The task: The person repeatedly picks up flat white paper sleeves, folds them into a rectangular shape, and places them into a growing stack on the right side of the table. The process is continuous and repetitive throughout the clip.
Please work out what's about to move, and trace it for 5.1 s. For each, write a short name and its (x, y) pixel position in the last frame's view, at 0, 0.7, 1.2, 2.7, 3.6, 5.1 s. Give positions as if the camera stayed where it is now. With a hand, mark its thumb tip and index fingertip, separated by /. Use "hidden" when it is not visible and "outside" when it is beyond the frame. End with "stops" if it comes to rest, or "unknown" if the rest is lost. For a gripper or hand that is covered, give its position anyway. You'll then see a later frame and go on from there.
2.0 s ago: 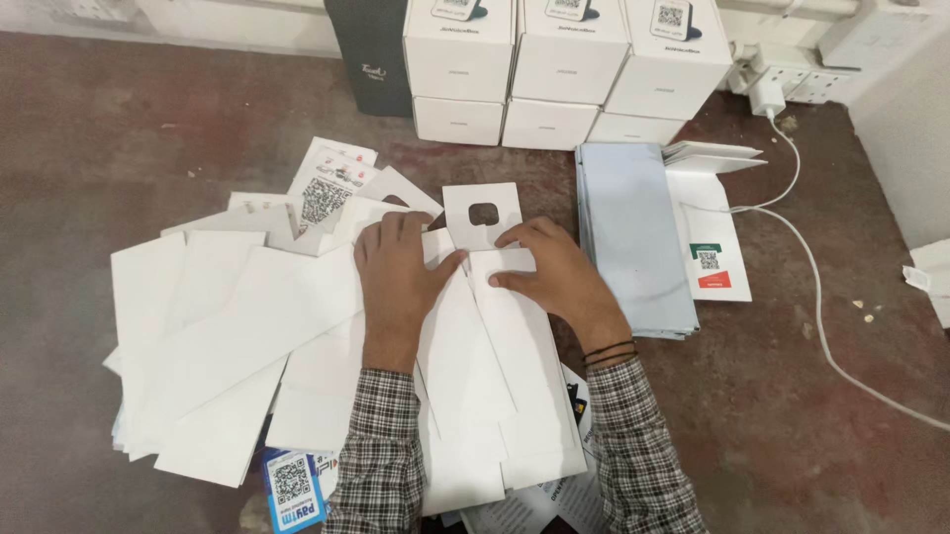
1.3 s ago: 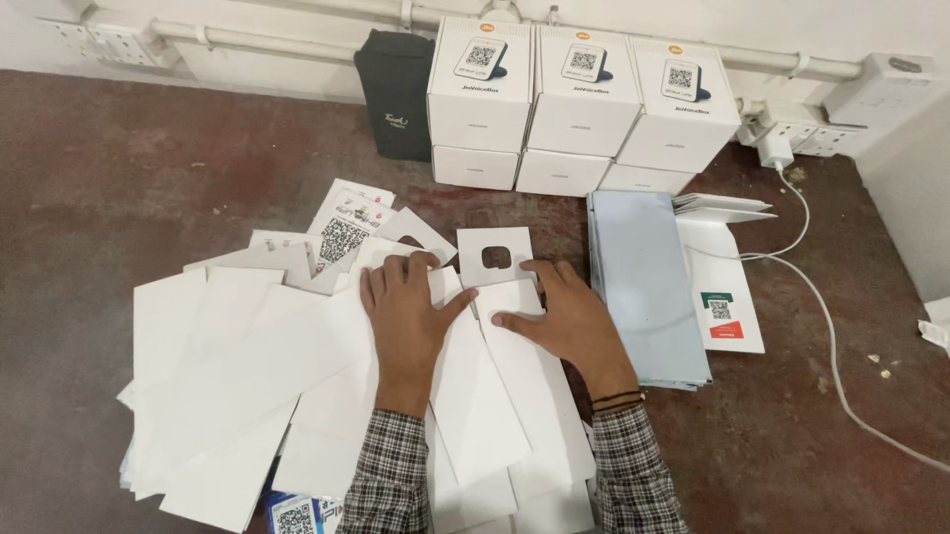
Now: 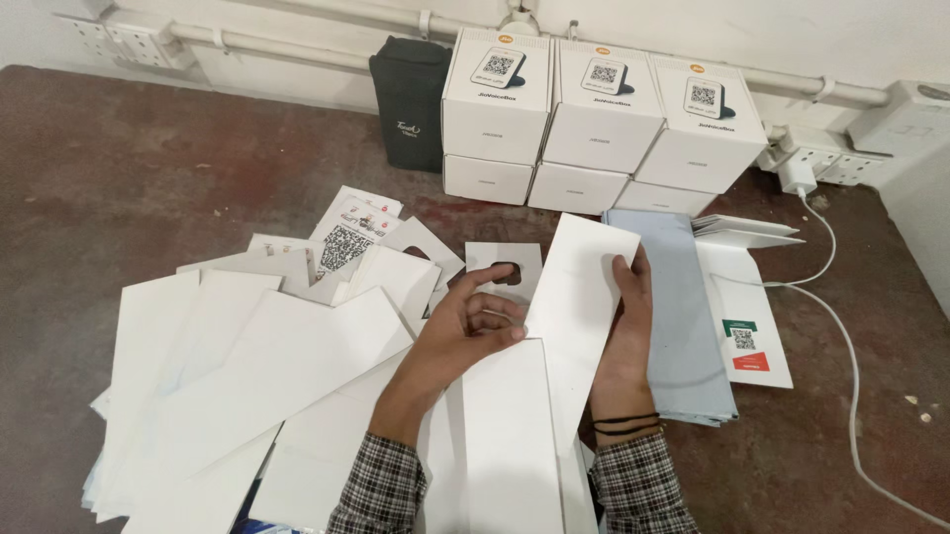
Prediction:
white paper sleeve: (576, 319) (482, 318) (477, 342) (421, 294) (447, 280) (452, 271)
white paper sleeve: (508, 438) (470, 399) (433, 346) hidden hidden hidden
left hand: (525, 336)/(512, 275) (412, 262)/(384, 255) (351, 263)/(344, 256) (463, 302)/(452, 235) (515, 306)/(479, 222) (484, 295)/(497, 242)
right hand: (616, 262)/(624, 237) (496, 353)/(476, 262) (461, 379)/(455, 298) (534, 273)/(516, 282) (554, 267)/(524, 288) (538, 275)/(536, 270)

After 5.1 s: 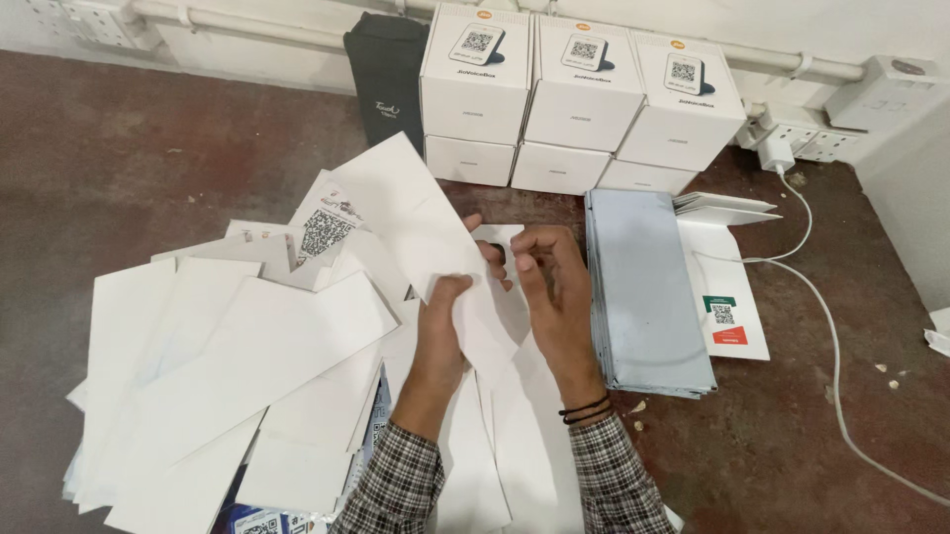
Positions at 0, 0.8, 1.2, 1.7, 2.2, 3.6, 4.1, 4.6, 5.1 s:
white paper sleeve: (430, 249) (664, 217) (695, 246) (653, 282) stops
white paper sleeve: (531, 438) (531, 438) (531, 438) (531, 438) (531, 438) (464, 346) (508, 323) (502, 320) (469, 333)
white paper sleeve: (466, 452) (466, 452) (466, 452) (466, 452) (466, 452) (367, 337) (427, 356) (449, 336) hidden
left hand: (465, 274)/(477, 220) (530, 319)/(529, 279) (506, 321)/(513, 303) (503, 320)/(510, 303) (459, 277)/(468, 256) (284, 248)/(357, 215) (409, 249)/(459, 257) (428, 256)/(482, 262) (430, 254)/(471, 244)
right hand: (519, 253)/(517, 248) (589, 249)/(679, 184) (640, 256)/(716, 219) (611, 272)/(661, 247) (491, 284)/(499, 270) (470, 272)/(496, 222) (532, 246)/(538, 226) (529, 246)/(529, 229) (482, 266)/(490, 226)

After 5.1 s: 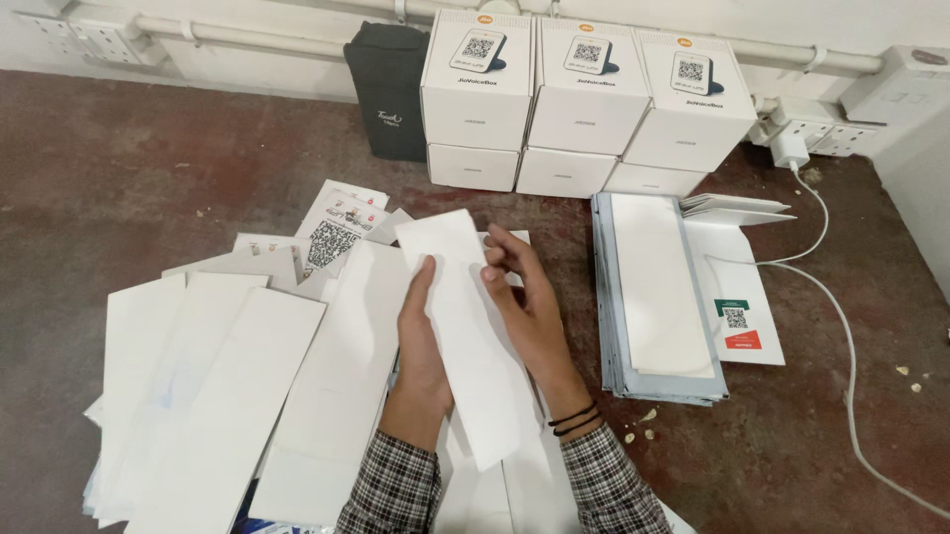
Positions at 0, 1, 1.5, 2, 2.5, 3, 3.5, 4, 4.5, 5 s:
white paper sleeve: (472, 338) (404, 309) (430, 285) (489, 255) (493, 240) (572, 265) (676, 249) (649, 278) (659, 287) (659, 287)
white paper sleeve: hidden (467, 452) (467, 452) (467, 452) (467, 452) (467, 452) (467, 452) (467, 452) (467, 452) (447, 442)
left hand: (429, 261)/(471, 248) (288, 297)/(344, 231) (398, 276)/(433, 225) (491, 303)/(477, 241) (490, 319)/(467, 238) (530, 378)/(488, 247) (504, 314)/(493, 269) (504, 315)/(499, 276) (481, 301)/(479, 269) (473, 385)/(467, 320)
right hand: (482, 270)/(490, 229) (580, 247)/(558, 254) (587, 249)/(564, 262) (574, 251)/(552, 268) (468, 341)/(490, 243) (547, 276)/(609, 193) (637, 265)/(709, 214) (612, 285)/(669, 250) (513, 341)/(523, 306) (504, 359)/(514, 325)

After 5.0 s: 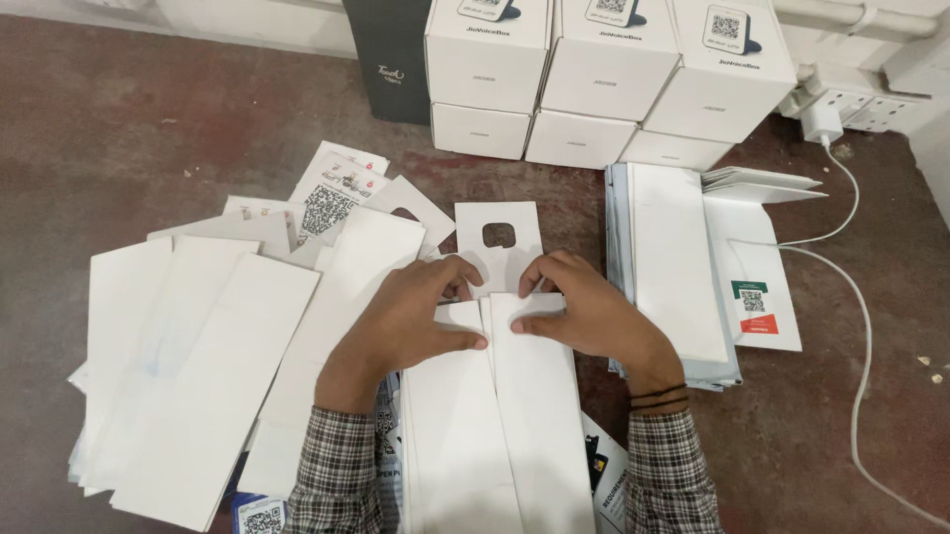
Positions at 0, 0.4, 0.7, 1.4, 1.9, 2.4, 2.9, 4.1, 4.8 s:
white paper sleeve: (453, 408) (483, 392) (462, 328) (489, 355) (429, 293) (441, 323) (433, 316) (406, 287) (381, 253)
white paper sleeve: (537, 408) (535, 362) (535, 343) (543, 379) (516, 313) (514, 279) (504, 272) hidden hidden
left hand: (480, 353)/(476, 287) (470, 291)/(444, 245) (427, 250)/(389, 214) (479, 256)/(492, 212) (343, 214)/(381, 195) (371, 219)/(424, 200) (344, 213)/(397, 179) (286, 244)/(286, 195) (321, 220)/(341, 173)
right hand: (512, 328)/(524, 295) (503, 275)/(530, 254) (497, 282)/(536, 250) (485, 290)/(498, 236) (493, 270)/(511, 231) (536, 232)/(522, 220) (531, 258)/(511, 258) (588, 236)/(563, 225) (422, 328)/(414, 277)

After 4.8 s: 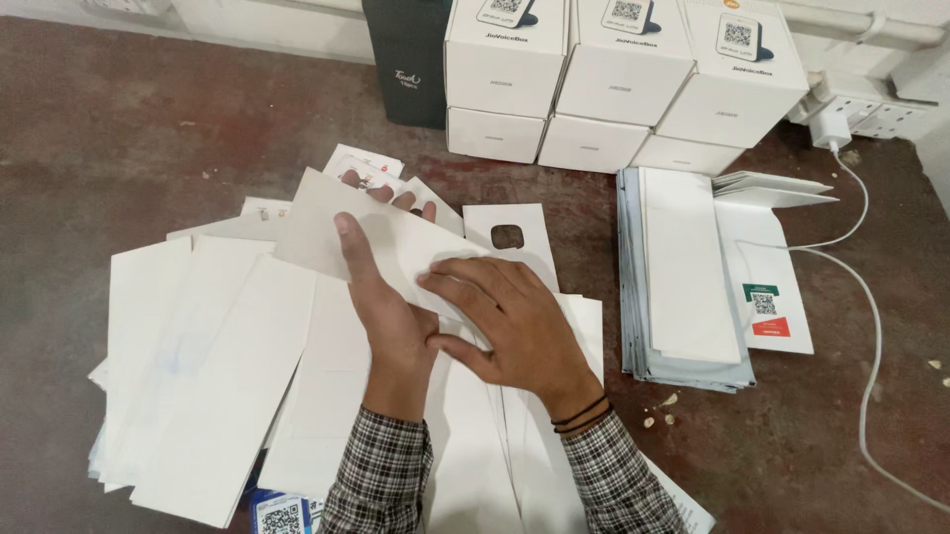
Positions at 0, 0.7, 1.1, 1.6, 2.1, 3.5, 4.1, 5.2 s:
white paper sleeve: (401, 255) (564, 205) (541, 199) (522, 176) (710, 163) (716, 241) (699, 263) (699, 263)
white paper sleeve: hidden hidden hidden hidden (471, 426) (471, 426) (471, 426) (475, 325)
white paper sleeve: hidden hidden hidden hidden (570, 411) (570, 411) (568, 411) (578, 383)
left hand: (339, 221)/(357, 174) (497, 235)/(503, 207) (479, 231)/(493, 216) (486, 241)/(492, 227) (529, 270)/(536, 253) (538, 291)/(542, 283) (527, 284)/(532, 270) (429, 244)/(393, 214)
right hand: (438, 331)/(431, 280) (579, 244)/(576, 220) (560, 238)/(553, 227) (486, 272)/(568, 188) (596, 234)/(697, 168) (647, 268)/(705, 227) (551, 341)/(558, 284) (589, 289)/(593, 252)

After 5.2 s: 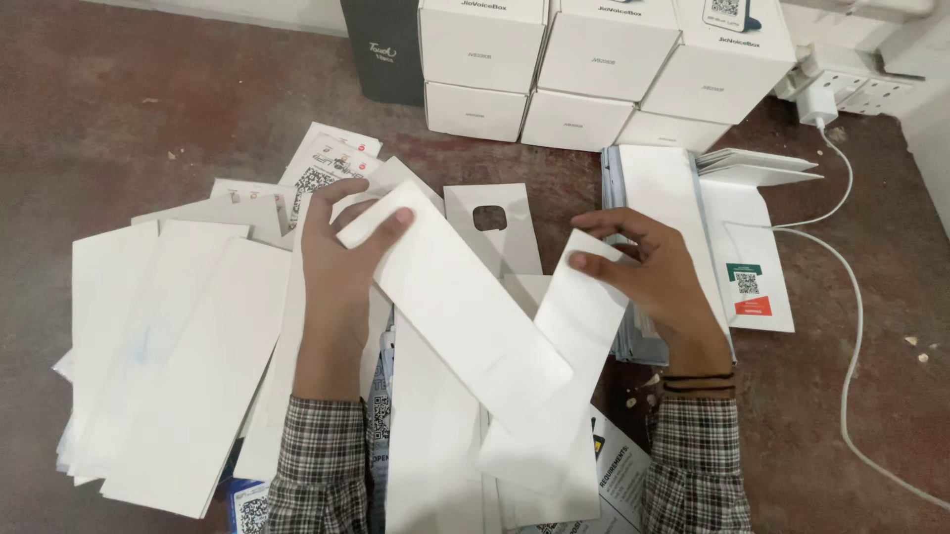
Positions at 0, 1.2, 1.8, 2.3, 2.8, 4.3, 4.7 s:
white paper sleeve: (456, 304) (418, 266) (412, 258) (415, 235) (413, 187) (651, 151) (727, 159)
left hand: (404, 221)/(367, 190) (267, 201)/(342, 186) (303, 230)/(311, 172) (459, 244)/(451, 169) (484, 250)/(453, 172) (543, 320)/(532, 217) (526, 285)/(531, 264)
right hand: (571, 265)/(575, 227) (498, 331)/(517, 319) (634, 194)/(607, 209) (553, 211)/(532, 241) (524, 215)/(506, 247) (584, 226)/(648, 146) (662, 196)/(773, 137)

